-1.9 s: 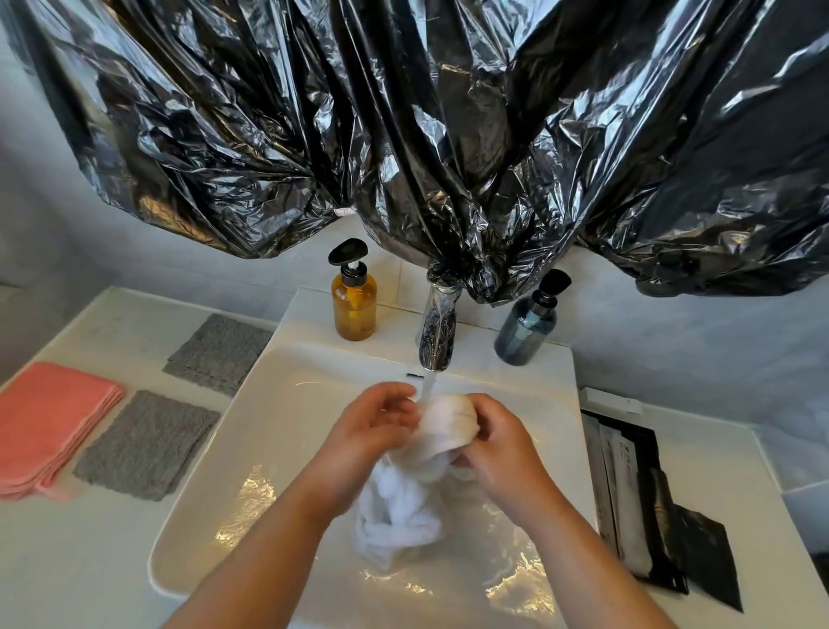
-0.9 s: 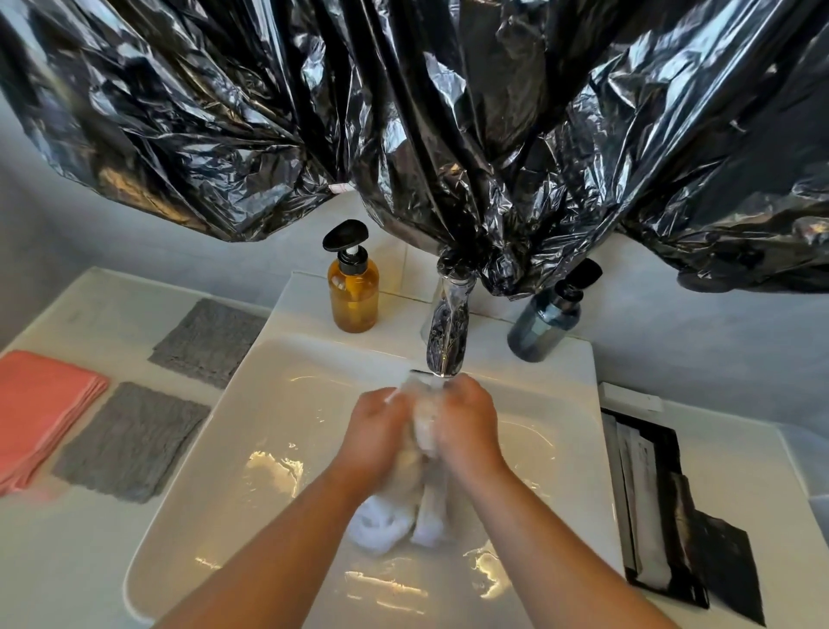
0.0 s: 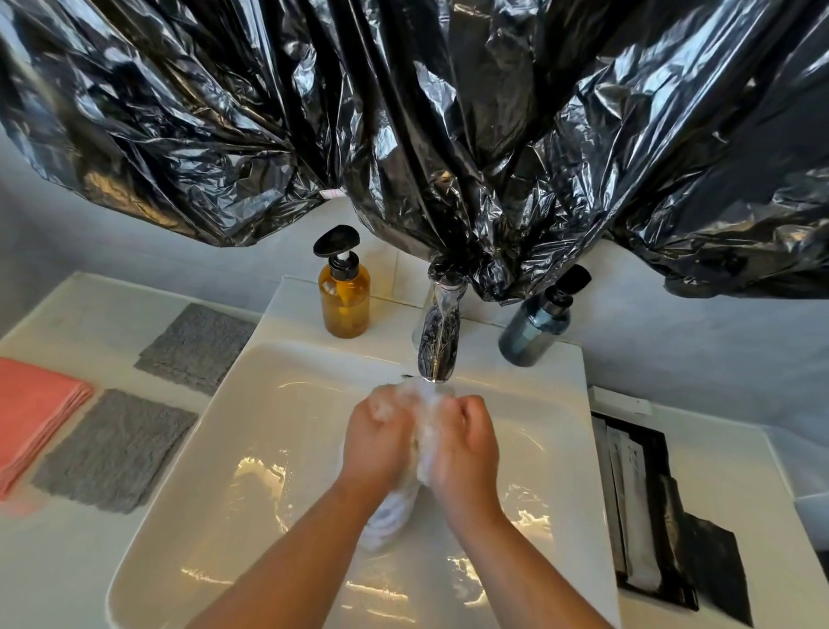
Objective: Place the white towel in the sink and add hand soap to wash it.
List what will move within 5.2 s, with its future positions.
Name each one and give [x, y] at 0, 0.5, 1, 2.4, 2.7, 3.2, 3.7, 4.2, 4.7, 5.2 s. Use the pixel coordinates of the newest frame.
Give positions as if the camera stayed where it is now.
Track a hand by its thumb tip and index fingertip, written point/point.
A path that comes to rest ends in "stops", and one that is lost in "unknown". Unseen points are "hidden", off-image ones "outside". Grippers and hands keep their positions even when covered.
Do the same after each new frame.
white towel: [411, 460] [401, 451] [398, 463] [417, 450] [412, 449] [402, 455] [435, 463] [423, 454] [413, 446] [398, 438]
left hand: [401, 403]/[408, 418] [380, 387]/[374, 409] [413, 438]/[411, 440] [404, 396]/[396, 391] [413, 390]/[416, 400] [367, 396]/[371, 393] [431, 508]/[421, 470] [364, 400]/[369, 396] [380, 417]/[386, 404] [325, 368]/[335, 379]
right hand: [445, 398]/[437, 416] [441, 403]/[436, 402] [429, 378]/[433, 389] [447, 408]/[437, 438] [435, 388]/[437, 423] [430, 415]/[436, 422] [451, 421]/[454, 413] [485, 417]/[496, 459] [478, 436]/[465, 417] [460, 430]/[455, 443]

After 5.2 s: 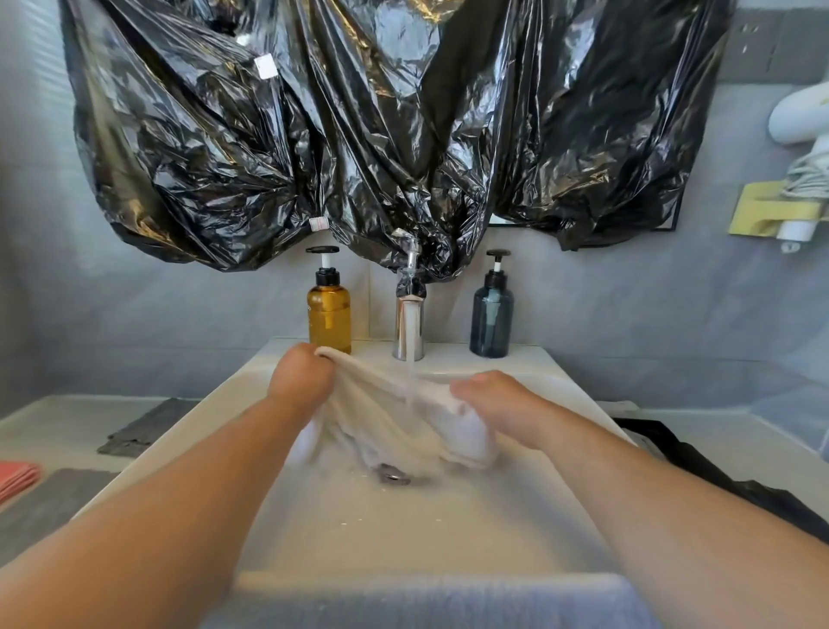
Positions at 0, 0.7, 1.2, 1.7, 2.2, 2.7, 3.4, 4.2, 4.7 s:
white towel: [395, 418] [433, 385] [383, 416] [364, 384] [417, 372] [400, 413] [384, 410] [394, 403] [388, 412]
left hand: [316, 356]/[326, 364] [431, 416]/[428, 390] [390, 338]/[408, 345] [347, 330]/[360, 339] [393, 322]/[397, 335] [398, 311]/[402, 345] [389, 334]/[390, 343] [394, 342]/[410, 343] [399, 310]/[401, 331]
right hand: [452, 387]/[452, 405] [452, 360]/[459, 360] [428, 337]/[422, 357] [384, 366]/[391, 345] [447, 304]/[447, 310] [430, 329]/[415, 347] [399, 364]/[400, 354] [441, 302]/[445, 336] [420, 318]/[415, 343]

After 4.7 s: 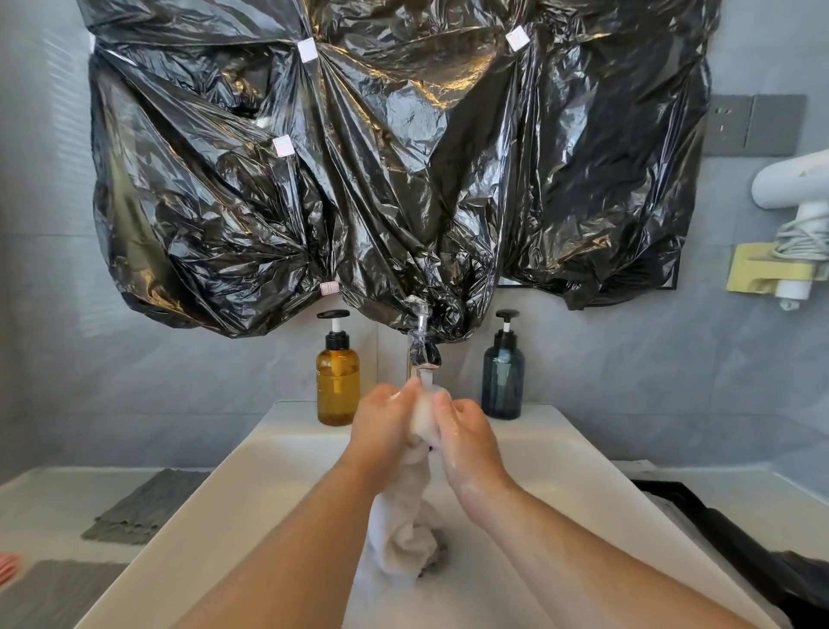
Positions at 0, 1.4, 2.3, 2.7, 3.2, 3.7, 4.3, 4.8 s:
white towel: [405, 490] [407, 480] [402, 483] [408, 513] [400, 503] [407, 498] [409, 504] [415, 484]
left hand: [414, 378]/[416, 400] [406, 393]/[418, 401] [419, 405]/[438, 396] [409, 402]/[413, 402] [398, 375]/[409, 398] [443, 403]/[448, 436] [398, 388]/[416, 408] [420, 381]/[433, 413]
right hand: [437, 388]/[430, 412] [462, 379]/[455, 397] [465, 407]/[450, 379] [435, 387]/[427, 402] [428, 412]/[410, 426] [472, 378]/[453, 403] [429, 395]/[409, 418] [472, 385]/[463, 382]

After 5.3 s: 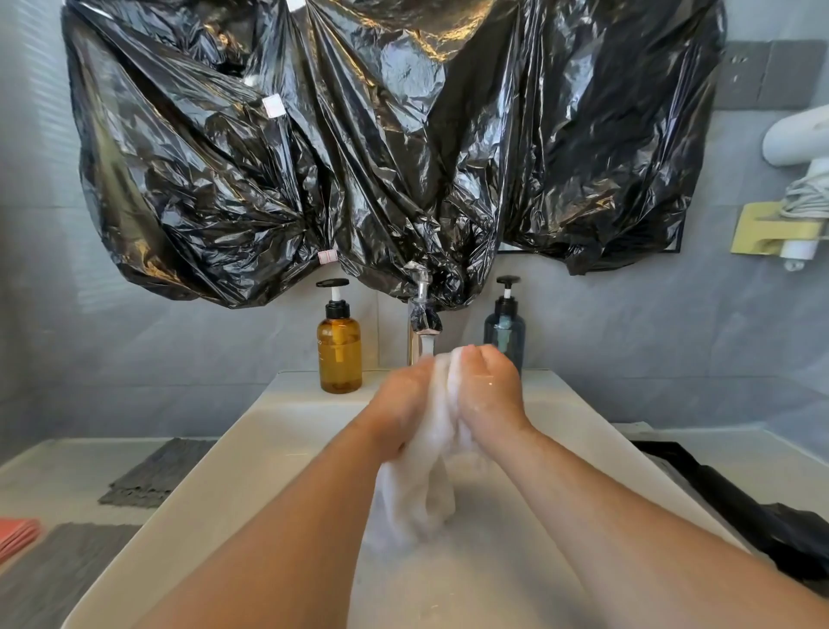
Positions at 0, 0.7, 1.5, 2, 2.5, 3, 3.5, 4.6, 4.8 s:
white towel: [418, 460] [417, 465] [422, 453] [425, 442] [428, 453] [431, 423] [448, 436] [430, 442] [428, 429]
left hand: [437, 361]/[456, 384] [418, 375]/[428, 386] [423, 354]/[444, 378] [446, 380]/[456, 405] [433, 366]/[450, 380] [419, 357]/[421, 385] [449, 355]/[459, 378] [459, 369]/[453, 397] [421, 374]/[416, 373]
right hand: [473, 350]/[460, 368] [442, 359]/[441, 384] [441, 349]/[430, 374] [485, 335]/[474, 352] [457, 360]/[444, 375] [460, 340]/[462, 370] [467, 360]/[463, 372] [495, 337]/[481, 354] [458, 358]/[453, 370]

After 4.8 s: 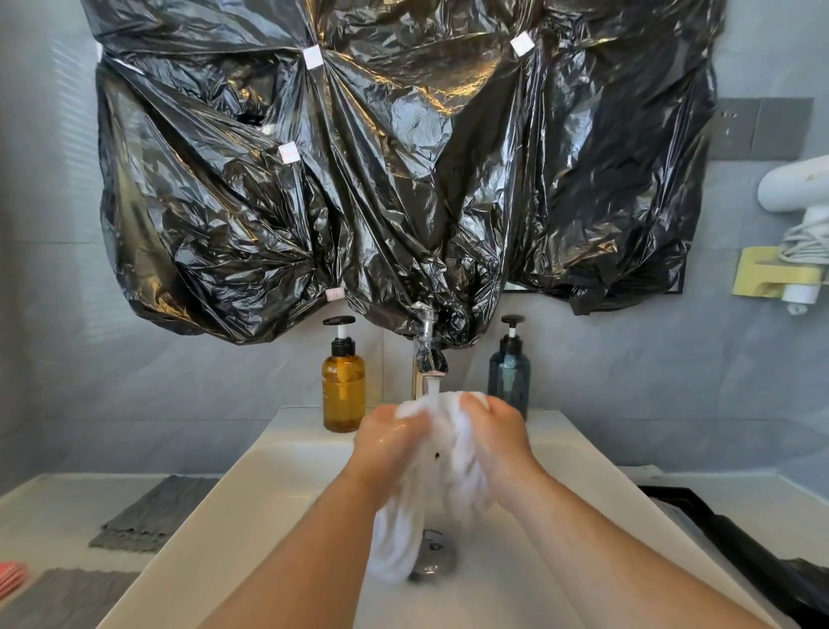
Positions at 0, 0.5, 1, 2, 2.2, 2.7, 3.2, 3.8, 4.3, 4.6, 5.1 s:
white towel: [434, 473] [427, 482] [431, 484] [428, 500] [440, 485] [436, 505] [435, 480] [441, 484] [439, 506] [450, 492] [429, 493]
left hand: [426, 416]/[422, 414] [427, 403]/[444, 420] [454, 419]/[450, 449] [403, 382]/[424, 414] [422, 399]/[451, 427] [421, 388]/[442, 411] [431, 425]/[438, 417] [433, 442]/[445, 439] [438, 409]/[460, 429] [466, 459]/[448, 475] [394, 389]/[409, 409]
right hand: [464, 400]/[459, 412] [440, 409]/[434, 421] [494, 392]/[481, 394] [417, 414]/[414, 427] [457, 402]/[456, 408] [433, 391]/[436, 417] [443, 417]/[438, 419] [457, 398]/[444, 422] [458, 403]/[439, 411] [500, 375]/[484, 393] [414, 451]/[418, 449]

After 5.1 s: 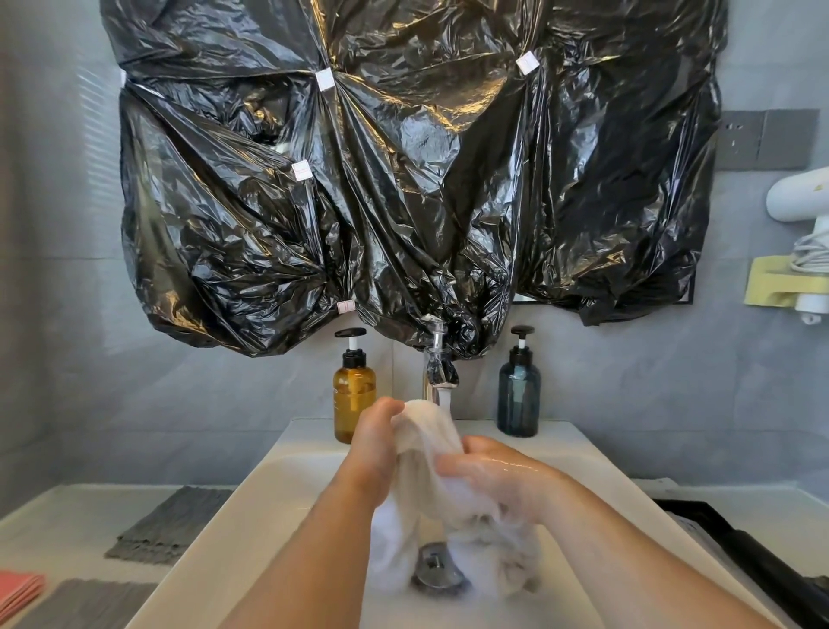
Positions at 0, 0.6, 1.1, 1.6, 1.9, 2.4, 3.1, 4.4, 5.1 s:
white towel: [440, 506] [451, 499] [453, 503] [436, 505] [442, 513] [446, 510] [449, 503] [450, 502] [462, 499]
left hand: [405, 400]/[420, 420] [421, 391]/[433, 429] [456, 409]/[461, 434] [407, 384]/[425, 406] [439, 420]/[457, 440] [429, 401]/[423, 428] [407, 439]/[418, 434] [420, 411]/[424, 418] [476, 432]/[465, 455]
right hand: [425, 462]/[429, 461] [456, 414]/[463, 424] [489, 395]/[477, 400] [438, 418]/[421, 438] [460, 411]/[447, 423] [436, 477]/[429, 476] [438, 482]/[444, 473] [441, 437]/[429, 430] [490, 425]/[481, 410]

